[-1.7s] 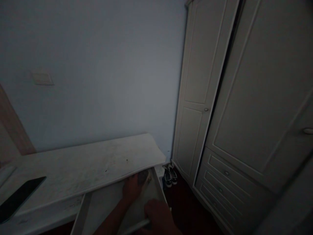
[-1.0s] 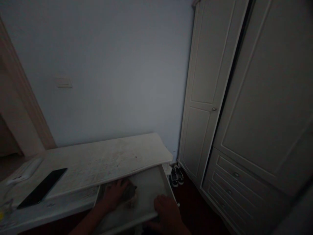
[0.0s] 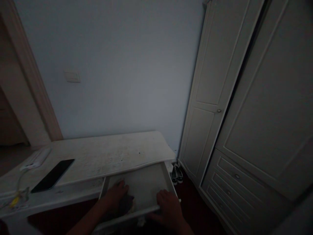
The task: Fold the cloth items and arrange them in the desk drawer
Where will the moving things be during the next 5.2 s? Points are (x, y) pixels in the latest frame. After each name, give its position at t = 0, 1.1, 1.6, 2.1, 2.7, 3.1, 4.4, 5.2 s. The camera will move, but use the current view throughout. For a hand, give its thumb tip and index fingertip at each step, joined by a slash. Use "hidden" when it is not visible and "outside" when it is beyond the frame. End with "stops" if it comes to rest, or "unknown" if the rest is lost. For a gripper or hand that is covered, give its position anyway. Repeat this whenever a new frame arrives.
dark grey cloth: hidden (126, 203) (134, 181) (157, 175) (157, 194) (137, 199) hidden (157, 185)
right hand: (147, 218)/(156, 200) (146, 218)/(157, 201) (146, 220)/(156, 201) (149, 213)/(157, 206) (148, 217)/(159, 203) (147, 218)/(159, 202) stops

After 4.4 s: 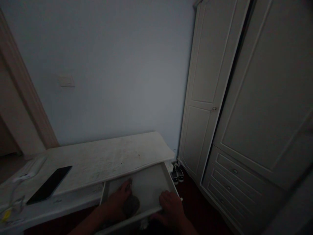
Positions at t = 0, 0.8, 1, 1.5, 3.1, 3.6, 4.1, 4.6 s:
dark grey cloth: hidden (158, 185) (165, 188) (137, 206) (144, 185) (157, 194) (133, 201) (135, 202)

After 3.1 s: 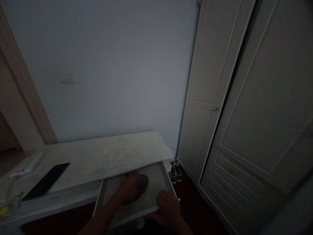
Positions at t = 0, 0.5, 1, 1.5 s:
dark grey cloth: (141, 184) (154, 194) (130, 200) (132, 201)
left hand: (138, 189)/(138, 177) (157, 205)/(159, 190) (120, 210)/(130, 188) (125, 211)/(131, 190)

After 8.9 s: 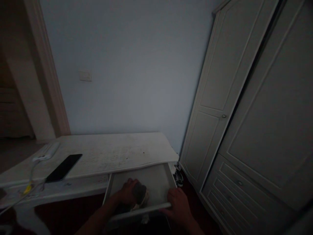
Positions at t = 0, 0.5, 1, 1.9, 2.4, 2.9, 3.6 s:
dark grey cloth: hidden (153, 197) (144, 196) (129, 194) (128, 193) (132, 193) (139, 193)
right hand: (157, 213)/(167, 203) (157, 212)/(165, 198) (161, 216)/(160, 187) (160, 215)/(159, 187) (160, 209)/(160, 193) (158, 208)/(160, 196) (147, 207)/(147, 187)

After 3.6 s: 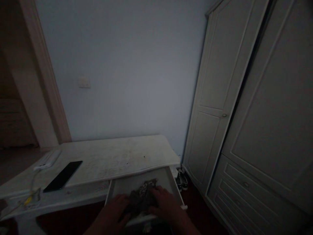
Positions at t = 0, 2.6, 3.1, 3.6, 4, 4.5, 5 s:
dark grey cloth: (141, 198) (127, 206) (122, 189) (132, 213) (135, 208) (144, 204) (153, 200)
left hand: (127, 215)/(134, 203) (127, 217)/(127, 196) (127, 225)/(126, 203) (129, 224)/(132, 198) (129, 224)/(127, 214) (127, 223)/(129, 202) (130, 225)/(123, 215)
right hand: (149, 213)/(149, 191) (117, 197)/(117, 188) (122, 195)/(123, 185) (118, 214)/(118, 206) (131, 218)/(126, 211) (118, 222)/(115, 220) (158, 205)/(152, 200)

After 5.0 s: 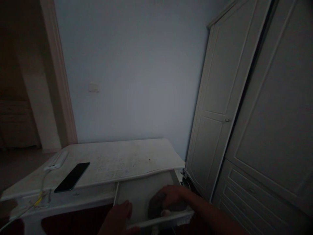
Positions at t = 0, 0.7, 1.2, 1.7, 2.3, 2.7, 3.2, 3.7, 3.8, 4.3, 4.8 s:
dark grey cloth: (159, 205) (131, 222) (162, 224) (133, 225) (170, 227) (178, 184) (148, 222) (129, 224) (128, 225) (159, 218) (144, 222)
right hand: (165, 210)/(158, 205) outside/(133, 217) (170, 214)/(166, 202) outside/(137, 214) (175, 214)/(170, 198) (184, 182)/(182, 169) (156, 225)/(155, 202) outside/(127, 210) outside/(128, 210) (163, 231)/(160, 205) outside/(145, 207)

